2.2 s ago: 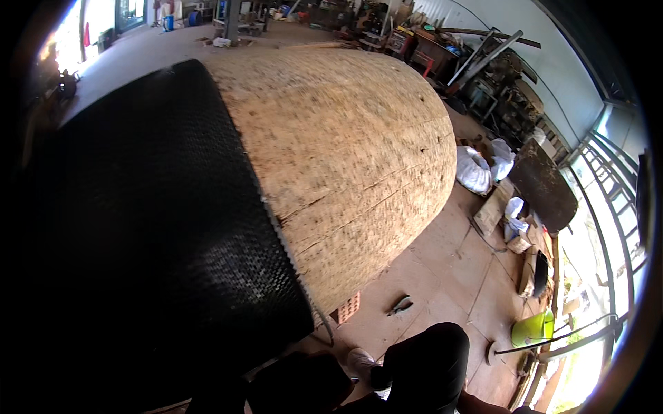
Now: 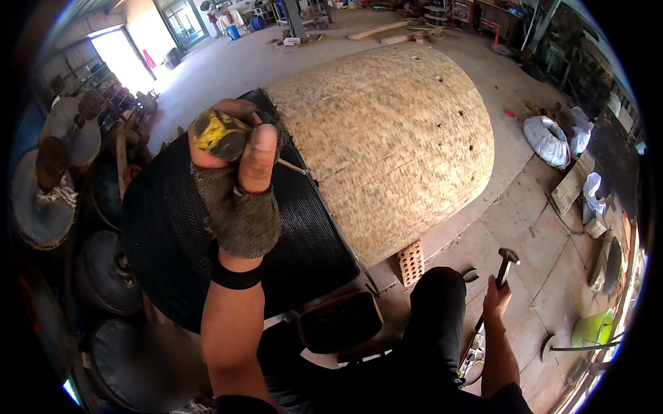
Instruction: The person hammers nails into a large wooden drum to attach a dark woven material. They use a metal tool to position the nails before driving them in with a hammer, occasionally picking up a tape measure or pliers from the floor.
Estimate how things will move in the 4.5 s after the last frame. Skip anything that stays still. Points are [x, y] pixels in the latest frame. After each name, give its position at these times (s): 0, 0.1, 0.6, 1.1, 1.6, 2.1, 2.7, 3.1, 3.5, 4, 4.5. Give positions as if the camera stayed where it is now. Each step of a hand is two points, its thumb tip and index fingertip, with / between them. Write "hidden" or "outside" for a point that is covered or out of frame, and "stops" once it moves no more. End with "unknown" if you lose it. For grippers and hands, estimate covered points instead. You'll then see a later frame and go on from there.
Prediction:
hammer with wooden handle: [502, 274] [506, 259] [488, 220] [454, 180] [365, 108] [402, 81] [424, 85] [397, 113] [435, 98] [431, 164] [423, 283]
yellow and black screwdriver: [240, 142] [244, 140] [241, 129] [268, 111] [294, 124] [285, 124] [268, 133] [269, 139] [278, 133] [267, 154] [395, 324]
left hand: [235, 132]/[233, 108] [257, 129]/[243, 103] [276, 115]/[252, 94] [313, 111]/[282, 87] [327, 136]/[301, 91] [326, 121]/[292, 93] [306, 123]/[272, 102] [305, 124]/[275, 104] [316, 127]/[287, 105] [303, 140]/[271, 119] [426, 356]/[439, 362]
right hand: [491, 278]/[491, 289] [496, 260]/[496, 270] [482, 232]/[478, 238] [449, 208]/[453, 185] [400, 169]/[414, 126] [432, 155]/[448, 101] [419, 172]/[439, 145] [418, 173]/[449, 153] [454, 182]/[460, 168] [436, 203]/[448, 202] [425, 304]/[405, 306]

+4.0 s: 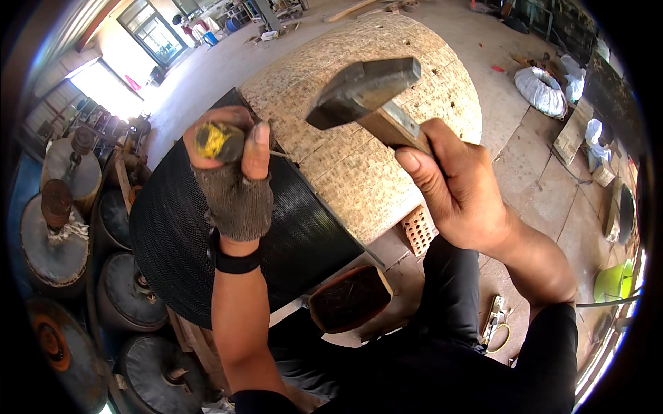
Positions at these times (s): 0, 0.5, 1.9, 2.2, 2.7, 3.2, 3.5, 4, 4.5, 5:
hammer with wooden handle: [388, 122] [420, 248] hidden hidden hidden hidden hidden hidden hidden hidden
yellow and black screwdriver: [233, 144] [395, 292] [416, 275] [421, 256] [403, 216] [374, 212] [366, 208] [358, 199] [356, 195] [356, 192]
thin black strip of woven material: [364, 247] [364, 247] [364, 247] [364, 247] [356, 240] [358, 233] [357, 227] stops
left hand: [263, 124]/[231, 113] [432, 324]/[445, 329] [450, 306]/[463, 293] [452, 290]/[473, 279] [376, 252]/[355, 242] [363, 234]/[359, 240] [369, 233]/[365, 241] [368, 235]/[365, 239] [374, 235]/[367, 245] [373, 233]/[366, 240]
right hand: [398, 159]/[417, 157] [422, 269]/[406, 274] [469, 263]/[471, 257] [451, 257]/[433, 256] [408, 232]/[406, 209] [387, 227]/[381, 207] [378, 220]/[369, 201] [373, 220]/[360, 198] [373, 219]/[359, 195] [374, 208]/[358, 191]

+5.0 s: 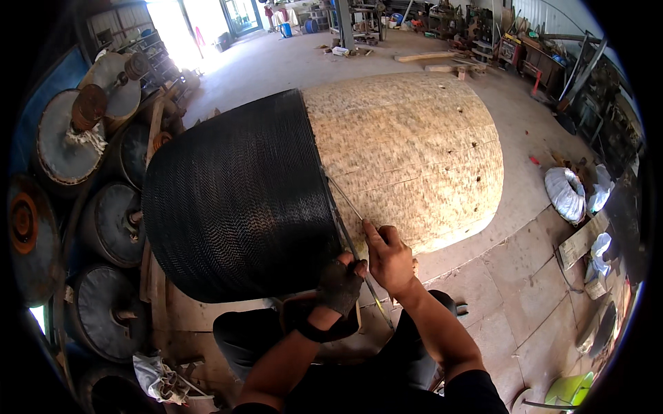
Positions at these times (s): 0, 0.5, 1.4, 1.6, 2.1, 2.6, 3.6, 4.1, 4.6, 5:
hammer with wooden handle: hidden hidden hidden hidden hidden hidden hidden [415, 340] [442, 306] [482, 237]
yellow and black screwdriver: [365, 223] [362, 221] [363, 241] [358, 244] [343, 246] [336, 241] [308, 227] [238, 173] [270, 163] [264, 165]
thin black strip of woven material: [354, 253] [352, 249] [351, 246] [351, 242] [342, 237] [352, 259] stops
left hand: [365, 264]/[356, 268] [362, 262]/[357, 263] [361, 261]/[353, 267] [366, 265]/[358, 270] [359, 274]/[357, 272] [330, 280]/[319, 256] [328, 235]/[309, 224] [207, 170]/[205, 168] [271, 154]/[263, 169] [287, 144]/[279, 147]
right hand: [374, 243]/[367, 222] [371, 244]/[365, 221] [370, 255]/[367, 234] [363, 254]/[359, 234] [347, 255]/[344, 237] [340, 248]/[337, 232] [467, 296]/[463, 291] [419, 348]/[423, 347] [433, 347]/[439, 348] [466, 261]/[468, 253]

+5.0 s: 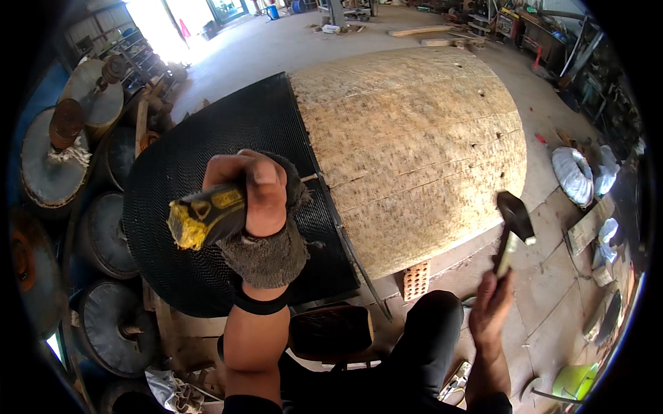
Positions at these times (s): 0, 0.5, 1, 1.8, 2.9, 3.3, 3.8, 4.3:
hammer with wooden handle: [508, 246] [364, 190] [361, 192] [373, 191] [350, 190] [363, 193] [351, 193] [380, 198]
yellow and black screwdriver: [236, 204] [239, 177] [232, 186] [231, 186] [233, 185] [232, 190] [233, 189] [245, 196]
left hand: [265, 169]/[256, 170] [273, 134]/[264, 139] [267, 155]/[254, 152] [264, 143]/[258, 151] [269, 143]/[264, 153] [261, 144]/[256, 157] [256, 152]/[258, 152] [262, 161]/[268, 158]
right hand: [490, 274]/[491, 263] [383, 237]/[395, 230] [377, 235]/[390, 232] [377, 228]/[390, 209] [365, 222]/[378, 218] [364, 226]/[383, 231] [363, 224]/[378, 221] [370, 222]/[389, 222]

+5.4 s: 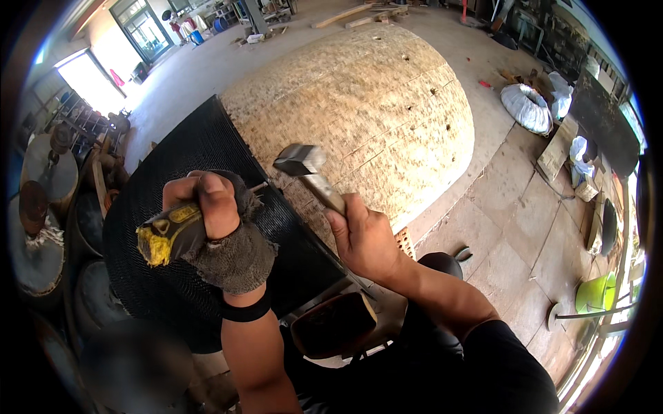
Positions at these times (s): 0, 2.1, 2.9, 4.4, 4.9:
hammer with wooden handle: [321, 187] [326, 186] [334, 219] [312, 257] [311, 257]
yellow and black screwdriver: [196, 221] [239, 317] [236, 313] [188, 241] [205, 167]
thin black strip of woven material: [347, 272] [347, 272] [322, 247] [315, 237] [318, 237]
left hand: [202, 183]/[204, 191] [245, 311]/[237, 307] [238, 312]/[235, 311] [196, 216]/[185, 215] [226, 163]/[218, 154]
right hand: [322, 212]/[343, 212] [326, 210]/[342, 207] [322, 252]/[345, 234] [326, 263]/[327, 241] [328, 262]/[328, 242]

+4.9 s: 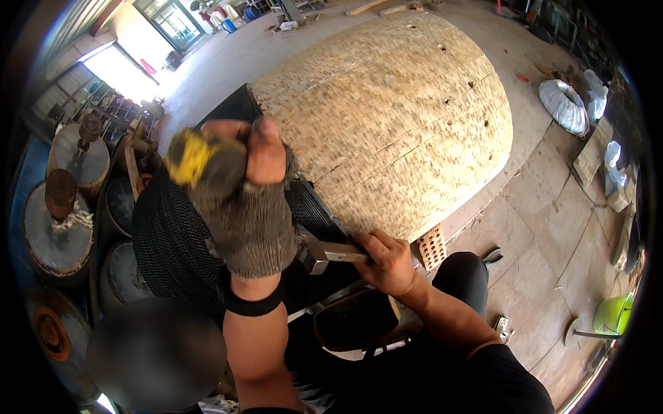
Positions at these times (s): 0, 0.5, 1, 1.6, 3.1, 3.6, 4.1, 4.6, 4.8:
hammer with wooden handle: [338, 252] [327, 254] [360, 235] [337, 179] [341, 182] [335, 177] [333, 180] [353, 230] [351, 231]
yellow and black screwdriver: [226, 166] [206, 203] [201, 220] [201, 221] [211, 207] [212, 198] [213, 191] [224, 172] [233, 157]
thin black strip of woven material: [346, 233] [346, 233] [361, 262] [361, 262] [361, 262] [361, 262] [361, 262] [351, 242] [350, 243]
left hand: [246, 162]/[240, 152] [227, 170]/[204, 168] [219, 188]/[202, 194] [222, 187]/[207, 193] [231, 169]/[212, 175] [233, 157]/[208, 163] [227, 158]/[207, 162] [250, 131]/[228, 137] [239, 142]/[228, 127]
right hand: [355, 257]/[356, 237] [357, 256]/[356, 246] [359, 250]/[371, 235] [354, 206]/[371, 203] [352, 209]/[373, 207] [352, 205]/[371, 204] [350, 202]/[369, 202] [351, 252]/[368, 238] [351, 251]/[364, 236]

